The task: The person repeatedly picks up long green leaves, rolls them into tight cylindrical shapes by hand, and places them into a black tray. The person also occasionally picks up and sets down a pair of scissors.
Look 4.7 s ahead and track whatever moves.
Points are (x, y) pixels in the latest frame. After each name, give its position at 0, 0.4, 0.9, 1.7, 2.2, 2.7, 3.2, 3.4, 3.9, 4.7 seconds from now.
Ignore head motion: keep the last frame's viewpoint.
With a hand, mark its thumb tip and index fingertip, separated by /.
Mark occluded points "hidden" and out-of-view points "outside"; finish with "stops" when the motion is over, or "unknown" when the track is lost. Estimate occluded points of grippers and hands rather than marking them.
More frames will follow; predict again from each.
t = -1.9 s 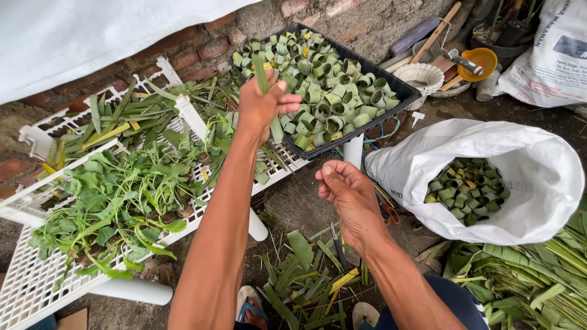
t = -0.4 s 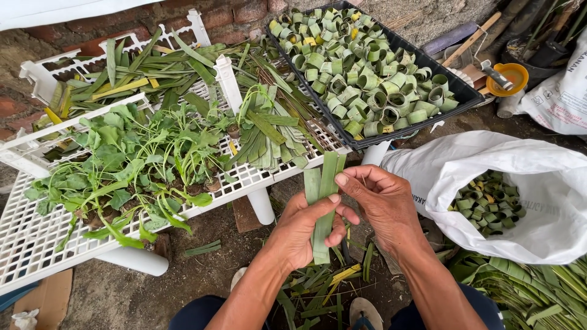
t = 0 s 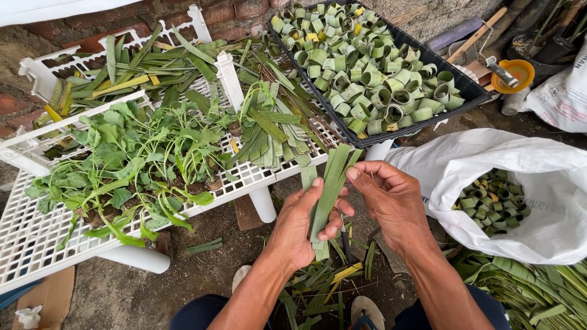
green leaf strip rolled into a ring: (330, 191) (337, 194) (335, 195) (346, 187) (340, 192) (341, 198) (338, 194) (336, 193) (337, 195) (330, 184)
pale green leaf strip: (309, 183) (307, 187) (302, 190) (300, 184) (304, 186) (315, 196) (307, 179) (307, 180) (299, 189) (292, 181)
left hand: (321, 181)/(345, 191) (337, 185)/(347, 188) (341, 195)/(352, 194) (328, 192)/(334, 187) (325, 196)/(323, 173) (327, 193)/(340, 181) (338, 202)/(327, 192) (335, 198)/(329, 194) (332, 200)/(336, 194) (328, 188)/(327, 179)
right hand: (350, 171)/(353, 171) (359, 170)/(360, 171) (356, 180)/(355, 163) (354, 185)/(354, 173) (342, 185)/(341, 178) (342, 194)/(349, 178) (340, 191)/(340, 187) (341, 190)/(340, 187) (346, 196)/(338, 186) (365, 181)/(348, 163)

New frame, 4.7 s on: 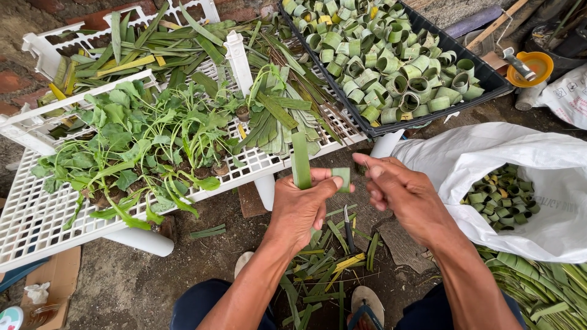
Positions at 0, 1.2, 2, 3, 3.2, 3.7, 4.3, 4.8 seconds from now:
pale green leaf strip: (302, 174) (327, 187) (307, 188) (324, 175) (337, 187) (325, 49) (320, 203) (333, 222)
left hand: (339, 183)/(338, 174) (335, 180)/(345, 169) (339, 183)/(340, 177) (337, 185)/(340, 181) (338, 188)/(342, 180) (353, 47)/(345, 42) (331, 182)/(343, 182) (361, 206)/(363, 205)
right hand: (377, 177)/(360, 158) (346, 187)/(346, 172) (361, 181)/(349, 174) (353, 188)/(348, 184) (351, 188)/(348, 177) (402, 155)/(397, 147) (400, 171)/(403, 159) (364, 195)/(349, 184)

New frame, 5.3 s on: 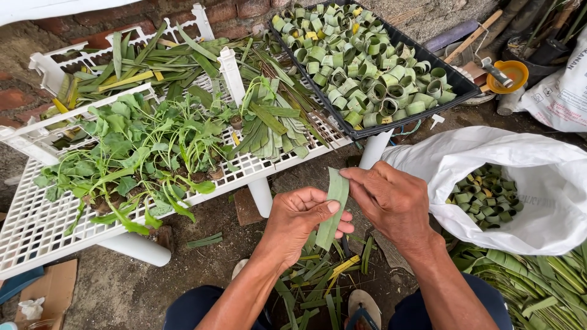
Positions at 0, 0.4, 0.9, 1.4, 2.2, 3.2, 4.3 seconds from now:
pale green leaf strip: (333, 208) (343, 194) (340, 190) (342, 194) (334, 195) (326, 179) (328, 181)
left hand: (339, 206)/(342, 207) (339, 201)/(341, 209) (328, 193)/(326, 162) (327, 195)/(339, 180) (334, 199)/(333, 197) (322, 188)/(323, 177) (327, 188)/(328, 186)
right hand: (354, 174)/(345, 176) (361, 174)/(354, 169) (347, 193)/(344, 186) (348, 194)/(349, 184) (341, 194)/(343, 188) (339, 196)/(337, 183) (345, 182)/(332, 178)

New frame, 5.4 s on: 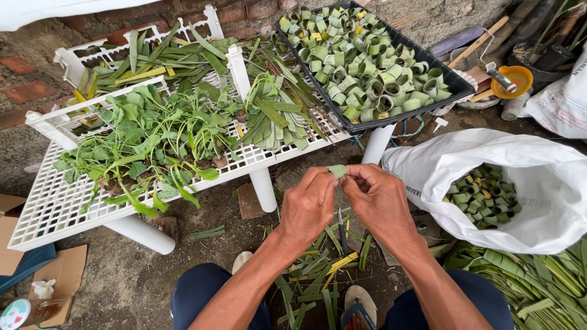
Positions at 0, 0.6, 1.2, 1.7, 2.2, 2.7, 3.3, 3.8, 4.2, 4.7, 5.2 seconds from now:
pale green leaf strip: (337, 171) (344, 48) hidden hidden hidden hidden hidden hidden hidden hidden hidden
narrow green leaf strip: hidden hidden hidden hidden (311, 257) (330, 187) (363, 210) (381, 204) (377, 183) (358, 161) (374, 194)
left hand: (332, 182)/(336, 181) (341, 43)/(339, 35) (311, 255)/(300, 262) (310, 292)/(304, 280) (310, 258)/(310, 256) (342, 162)/(340, 152) (379, 163)/(365, 149) (394, 197)/(392, 200) (375, 197)/(372, 207) (361, 176)/(360, 179) (367, 211)/(362, 216)
right hand: (345, 181)/(341, 174) (399, 156)/(398, 150) (474, 170)/(475, 165) (438, 188)/(422, 189) (458, 181)/(448, 172) (394, 186)/(396, 173) (395, 180)/(395, 164) (398, 172)/(398, 160) (395, 169)/(395, 156) (377, 188)/(366, 183) (394, 178)/(395, 193)

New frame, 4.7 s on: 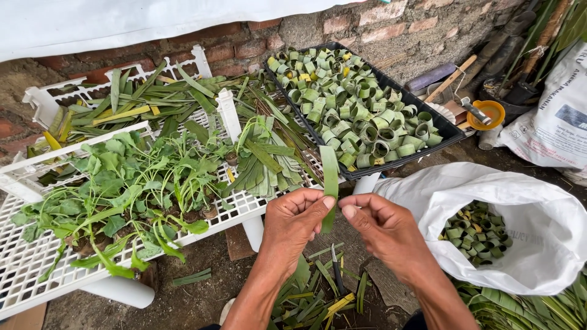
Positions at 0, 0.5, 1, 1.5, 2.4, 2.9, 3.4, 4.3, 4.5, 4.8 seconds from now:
narrow green leaf strip: (329, 188) (346, 219) (297, 180) (316, 202) (341, 224) (356, 212) (337, 205) (338, 216) stops
left hand: (332, 202)/(332, 205) (340, 236)/(335, 241) (306, 198)/(303, 197) (305, 209)/(301, 202) (340, 216)/(339, 226) (352, 233)/(349, 232) (331, 212)/(321, 179) (329, 204)/(344, 207) (337, 215)/(334, 198) (339, 217)/(339, 218)
right hand: (348, 214)/(338, 208) (364, 204)/(365, 218) (338, 221)/(339, 197) (357, 212)/(362, 223) (376, 201)/(380, 182) (362, 202)/(361, 193) (342, 214)/(340, 207) (347, 212)/(343, 208) (347, 211)/(345, 210) (349, 210)/(348, 209)

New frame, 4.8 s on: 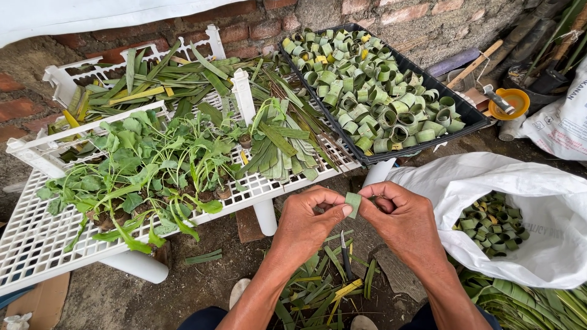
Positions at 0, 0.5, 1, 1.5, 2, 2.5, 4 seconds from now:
narrow green leaf strip: (352, 204) (341, 195) (336, 187) (340, 186) (348, 193) (333, 184) (347, 213)
left hand: (350, 208)/(350, 209) (338, 196)/(340, 193) (332, 191)/(331, 183) (338, 192)/(338, 184) (338, 198)/(348, 197) (326, 191)/(329, 182) (345, 214)/(344, 217)
right hand: (360, 200)/(359, 200) (377, 192)/(364, 183) (355, 196)/(350, 186) (345, 202)/(344, 189) (345, 205)/(343, 197) (341, 200)/(342, 194) (356, 224)/(351, 213)

